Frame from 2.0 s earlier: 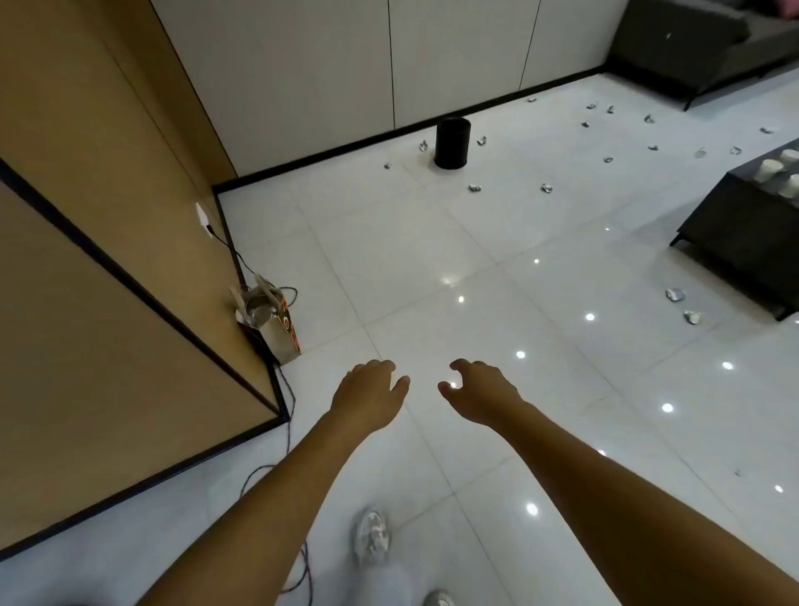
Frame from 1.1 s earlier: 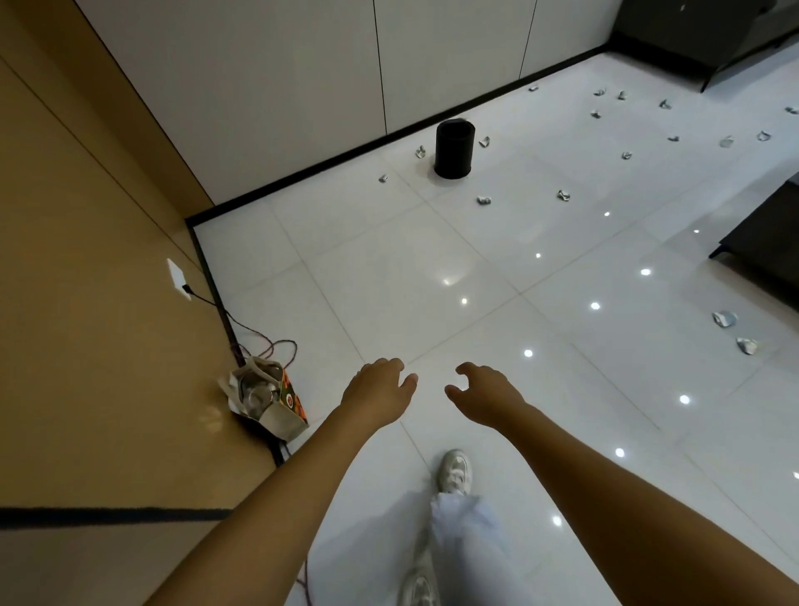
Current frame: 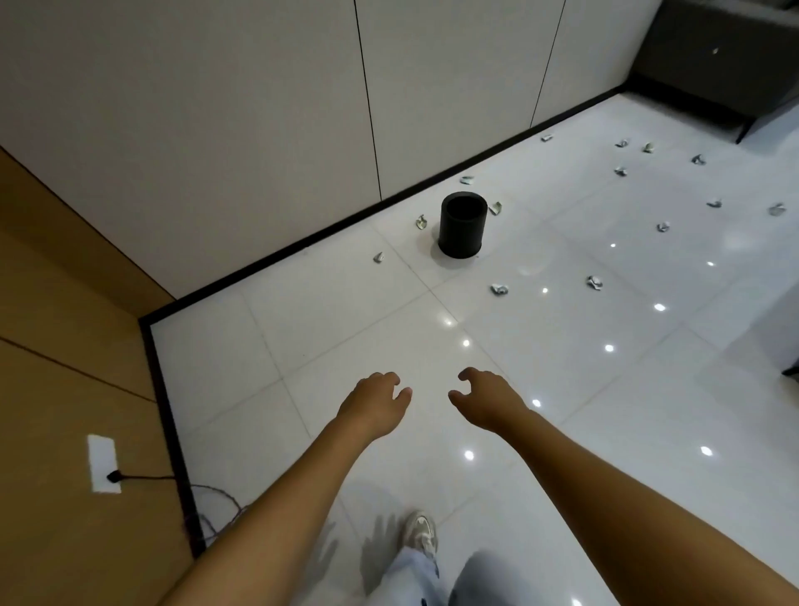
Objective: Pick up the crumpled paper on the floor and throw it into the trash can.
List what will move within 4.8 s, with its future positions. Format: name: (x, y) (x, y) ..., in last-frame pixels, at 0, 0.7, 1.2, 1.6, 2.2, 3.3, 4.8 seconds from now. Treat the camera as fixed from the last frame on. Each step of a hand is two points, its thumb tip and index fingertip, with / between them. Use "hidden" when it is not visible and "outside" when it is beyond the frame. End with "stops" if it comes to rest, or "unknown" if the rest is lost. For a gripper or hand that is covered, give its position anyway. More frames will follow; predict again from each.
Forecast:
crumpled light blue paper cup: (377, 257) (377, 257) (377, 257) (377, 257) (377, 257) (377, 257) (398, 226)
left hand: (408, 383)/(397, 375) (398, 210)/(390, 217) (352, 168)/(347, 178) (325, 141)/(323, 150) (342, 138)/(339, 146) (365, 224)/(371, 223) (396, 217)/(400, 216)
right hand: (451, 390)/(461, 371) (430, 212)/(436, 210) (378, 170)/(385, 172) (355, 146)/(362, 149) (364, 141)/(374, 143) (373, 238)/(382, 236) (403, 225)/(415, 219)

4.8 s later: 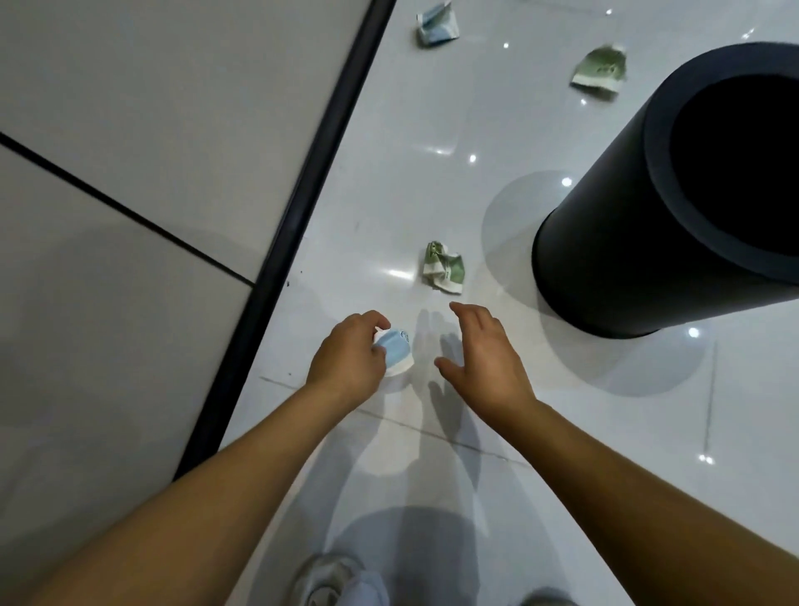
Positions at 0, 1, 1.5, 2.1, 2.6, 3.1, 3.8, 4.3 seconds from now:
crumpled light blue paper cup: (395, 351) (397, 336) outside outside outside hidden hidden hidden
crumpled green paper cup: (443, 267) (459, 325) hidden hidden hidden hidden hidden hidden
left hand: (380, 341)/(385, 321) (376, 321)/(385, 292) unknown
right hand: (433, 354)/(450, 297) (469, 341)/(457, 291) unknown

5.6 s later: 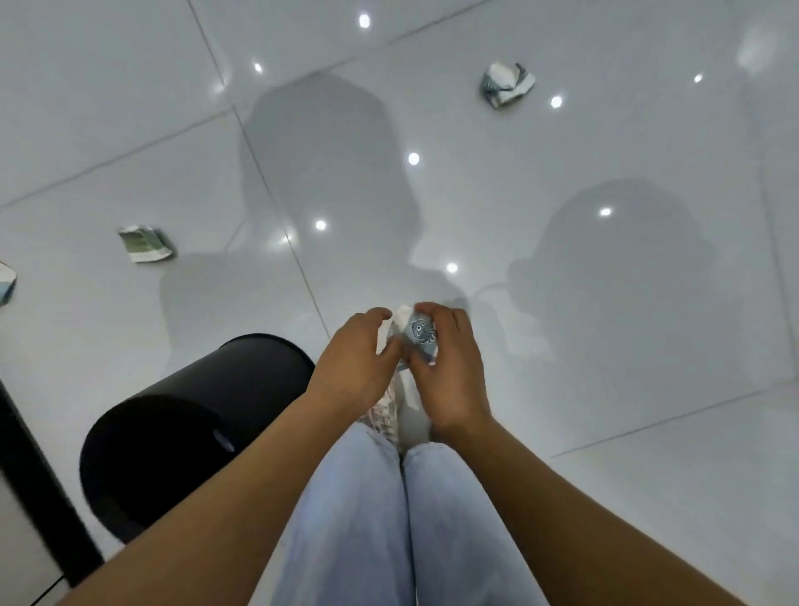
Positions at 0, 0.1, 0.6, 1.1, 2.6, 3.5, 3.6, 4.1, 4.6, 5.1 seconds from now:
crumpled blue patterned paper cup: (416, 334) (403, 331) (148, 192) outside (404, 42) hidden hidden hidden outside outside
crumpled white and blue paper cup: (507, 84) (507, 84) (507, 84) (507, 84) (484, 66) outside hidden hidden outside (31, 573)
left hand: (399, 328)/(392, 305) (395, 321)/(386, 298) (123, 160)/(114, 144) outside (402, 29)/(396, 26) unknown
right hand: (407, 341)/(415, 306) (400, 343)/(402, 301) (223, 268)/(212, 103) outside (485, 64)/(479, 42) unknown

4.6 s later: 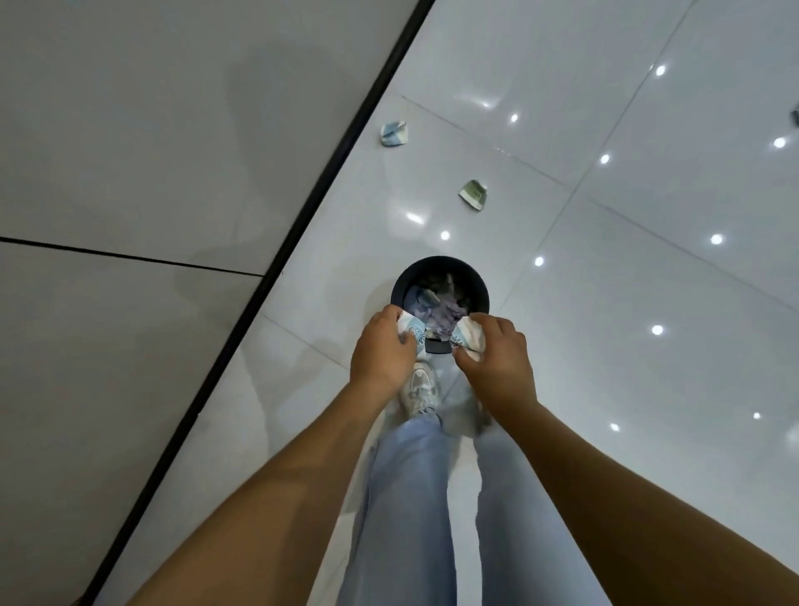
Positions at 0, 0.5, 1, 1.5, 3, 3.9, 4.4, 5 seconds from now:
crumpled blue patterned paper cup: (412, 331) (406, 314) hidden hidden hidden hidden hidden hidden
crumpled white and blue paper cup: (468, 336) (444, 288) hidden hidden hidden hidden hidden hidden
crushed blue and white paper cup: (395, 132) (395, 132) (395, 132) (395, 132) (395, 132) (405, 126) (433, 147) (428, 154)
flattened green paper cup: (473, 194) (473, 194) (473, 194) (473, 194) (473, 194) (473, 194) (473, 194) (457, 183)
left hand: (406, 328)/(404, 318) (401, 310)/(400, 305) (430, 297)/(421, 293) (378, 197)/(378, 187) (380, 118)/(381, 110) (407, 129)/(416, 118) (429, 146)/(438, 137) (422, 153)/(432, 143)
right hand: (455, 345)/(470, 314) (446, 315)/(455, 291) (480, 307)/(485, 288) (432, 234)/(442, 217) (402, 130)/(410, 110) (397, 140)/(414, 119) (463, 181)/(487, 166) (445, 180)/(469, 177)

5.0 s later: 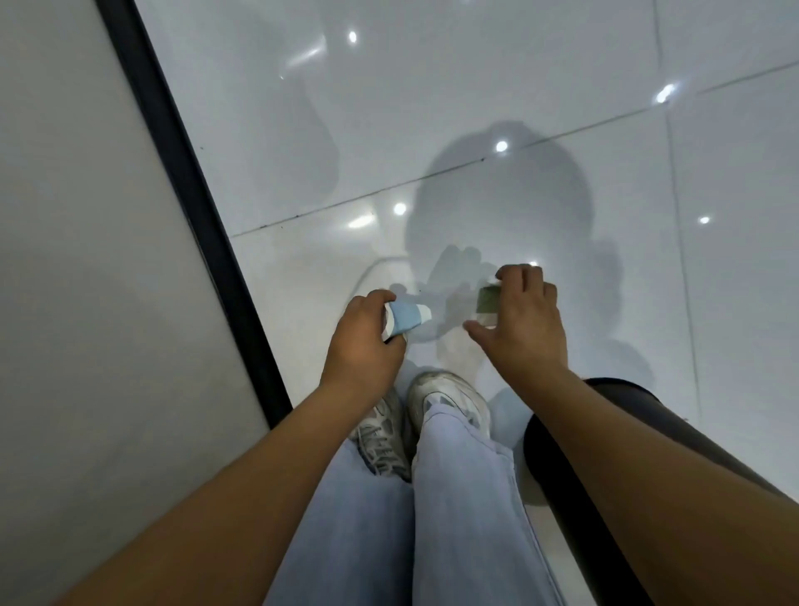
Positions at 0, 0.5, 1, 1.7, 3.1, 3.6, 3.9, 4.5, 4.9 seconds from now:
crushed blue and white paper cup: (406, 317) outside hidden hidden hidden hidden hidden hidden hidden
flattened green paper cup: (489, 304) (677, 567) outside hidden hidden hidden hidden hidden hidden
left hand: (398, 330)/(394, 291) outside/(461, 519) unknown
right hand: (469, 321)/(499, 277) outside/(702, 471) outside unknown

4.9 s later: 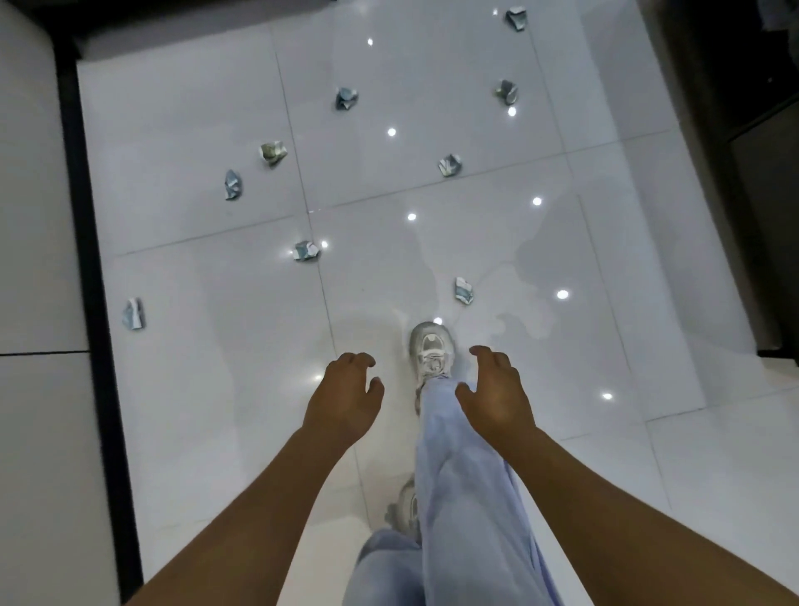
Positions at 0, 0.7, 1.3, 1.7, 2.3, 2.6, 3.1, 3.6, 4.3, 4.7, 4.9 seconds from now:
crumpled white and teal paper cup: (463, 291) (463, 291) (458, 290) (390, 272) (285, 214) (217, 224) (246, 281) (255, 281) outside outside hidden
crumpled blue and white paper cup: (305, 251) (305, 251) (305, 251) (305, 251) (305, 251) (305, 251) (305, 251) (293, 252) outside outside outside
left hand: (375, 369)/(372, 352) (379, 252)/(378, 248) (388, 281)/(390, 278) (381, 257)/(377, 249) (285, 215)/(279, 194) (216, 225)/(213, 208) (245, 281)/(241, 270) (255, 282)/(248, 272) outside outside unknown
right hand: (461, 380)/(471, 349) (449, 274)/(459, 255) (452, 299)/(464, 284) (381, 281)/(392, 260) (282, 228)/(289, 201) (259, 228)/(264, 203) (298, 255)/(289, 235) (296, 252)/(288, 243) outside outside outside

